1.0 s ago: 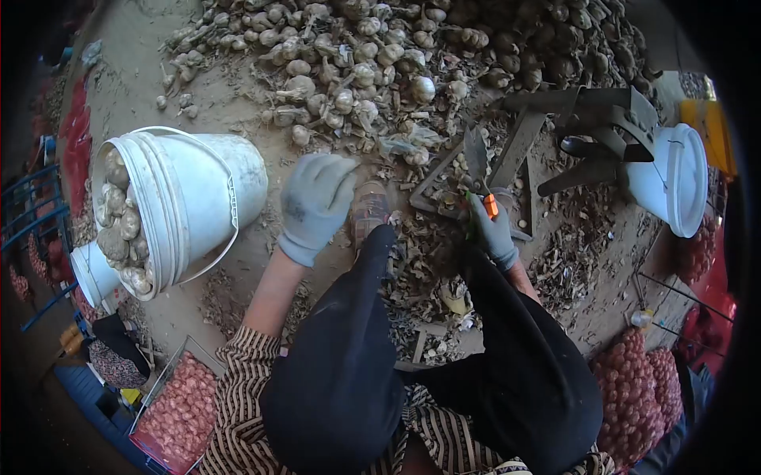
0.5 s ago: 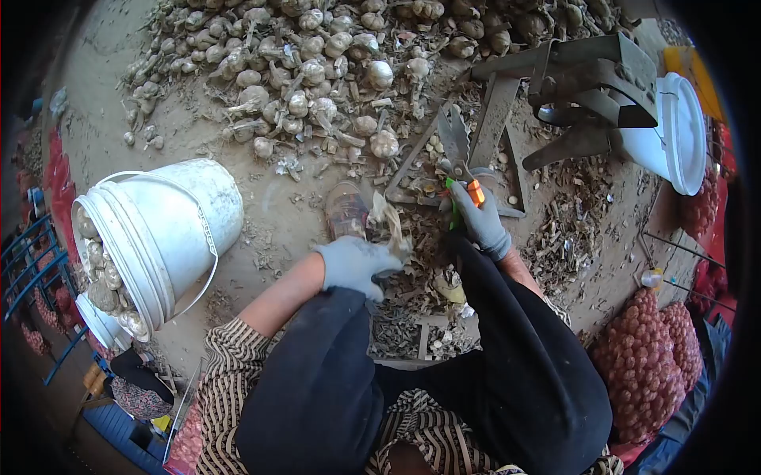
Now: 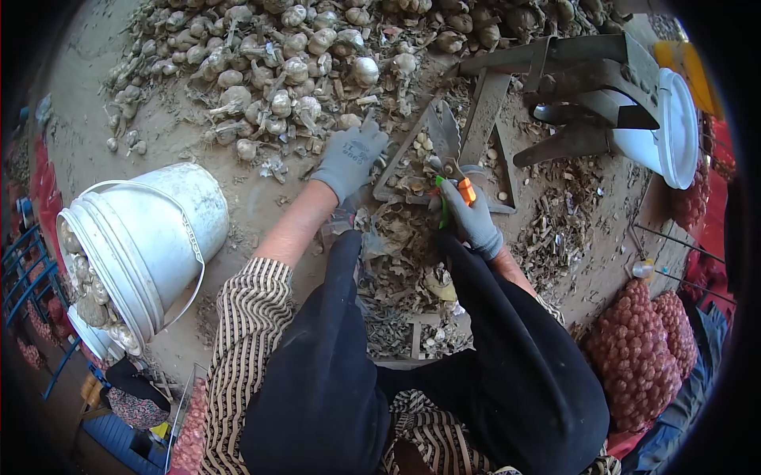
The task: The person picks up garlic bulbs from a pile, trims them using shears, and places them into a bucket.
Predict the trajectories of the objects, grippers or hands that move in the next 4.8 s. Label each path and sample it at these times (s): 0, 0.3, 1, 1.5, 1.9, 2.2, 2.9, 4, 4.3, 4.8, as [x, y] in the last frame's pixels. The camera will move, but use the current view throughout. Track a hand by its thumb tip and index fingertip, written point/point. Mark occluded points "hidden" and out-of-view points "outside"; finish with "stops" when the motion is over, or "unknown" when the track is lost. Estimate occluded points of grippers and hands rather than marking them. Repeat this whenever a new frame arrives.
orange-handled shears: [453, 166] [430, 188] [450, 178] [456, 176] [430, 192] [442, 178] [431, 169] [425, 183] [439, 174] [443, 173]
pale garlic bulb: [354, 152] [342, 158] [307, 154] [329, 116] [334, 183] [349, 207] [79, 352] hidden hidden hidden
large white garlic bulb: [365, 70] [365, 70] [365, 70] [350, 101] [359, 170] [373, 197] [70, 317] [76, 267] stops
dusty garlic bulb: hidden hidden hidden hidden hidden hidden hidden [355, 147] [333, 151] [332, 181]
dusty garlic bulb: [296, 70] [296, 70] [296, 70] [296, 70] [296, 70] [296, 70] [296, 70] [296, 70] [296, 70] [320, 112]
left hand: [363, 160]/[379, 140] [358, 170]/[330, 130] [313, 130]/[322, 124] [366, 117]/[354, 90] [364, 195]/[357, 150] [381, 218]/[369, 174] [82, 321]/[56, 323] [336, 160]/[351, 131] [304, 158]/[337, 135] [298, 73]/[276, 65]
right hand: [440, 186]/[435, 194] [435, 211]/[434, 170] [438, 201]/[440, 183] [444, 198]/[450, 164] [436, 213]/[432, 173] [424, 204]/[429, 177] [421, 192]/[417, 179] [419, 209]/[420, 180] [429, 196]/[431, 172] [431, 197]/[433, 183]

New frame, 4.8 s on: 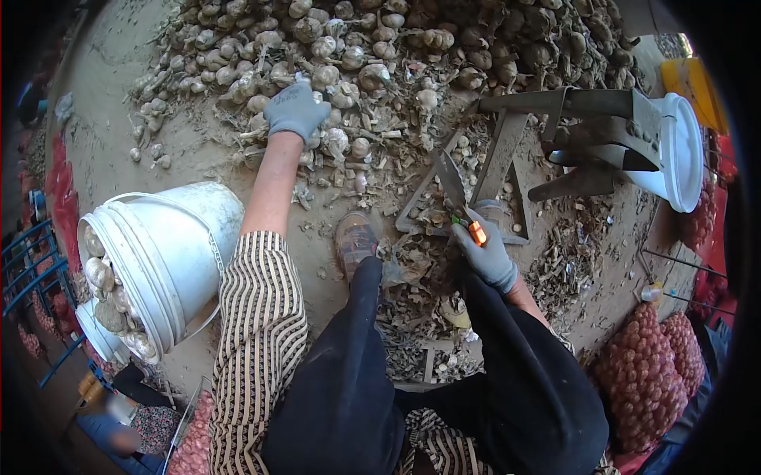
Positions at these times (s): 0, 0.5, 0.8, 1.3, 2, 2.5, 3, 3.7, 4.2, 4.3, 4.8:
orange-handled shears: [463, 208] [439, 223] [457, 208] [465, 204] [461, 204] [456, 218] [433, 230] [431, 198] [437, 215] [434, 212] [415, 218]
dusty garlic bulb: [363, 214] [361, 240] [345, 243] [181, 235] hidden hidden hidden hidden hidden hidden hidden
dusty garlic bulb: [353, 151] [380, 204] [355, 207] [182, 206] hidden hidden hidden hidden hidden hidden hidden
round garlic bulb: hidden hidden hidden hidden hidden [308, 140] [360, 216] [403, 232] [306, 218] [331, 216] [391, 242]
left hand: [328, 105]/[306, 95] [371, 217]/[367, 167] [333, 218]/[353, 173] [191, 200]/[176, 187] [262, 189]/[250, 168] [319, 156]/[307, 125] [354, 216]/[351, 167] [410, 247]/[393, 173] [310, 193]/[316, 170] [324, 192]/[331, 167] [391, 218]/[398, 201]
right hand: [451, 230]/[453, 216] [435, 244]/[435, 211] [449, 231]/[449, 211] [454, 226]/[451, 218] [451, 225]/[451, 225] [447, 239]/[448, 225] [430, 251]/[428, 224] [415, 228]/[412, 216] [427, 243]/[429, 213] [420, 241]/[422, 203] [416, 249]/[403, 217]

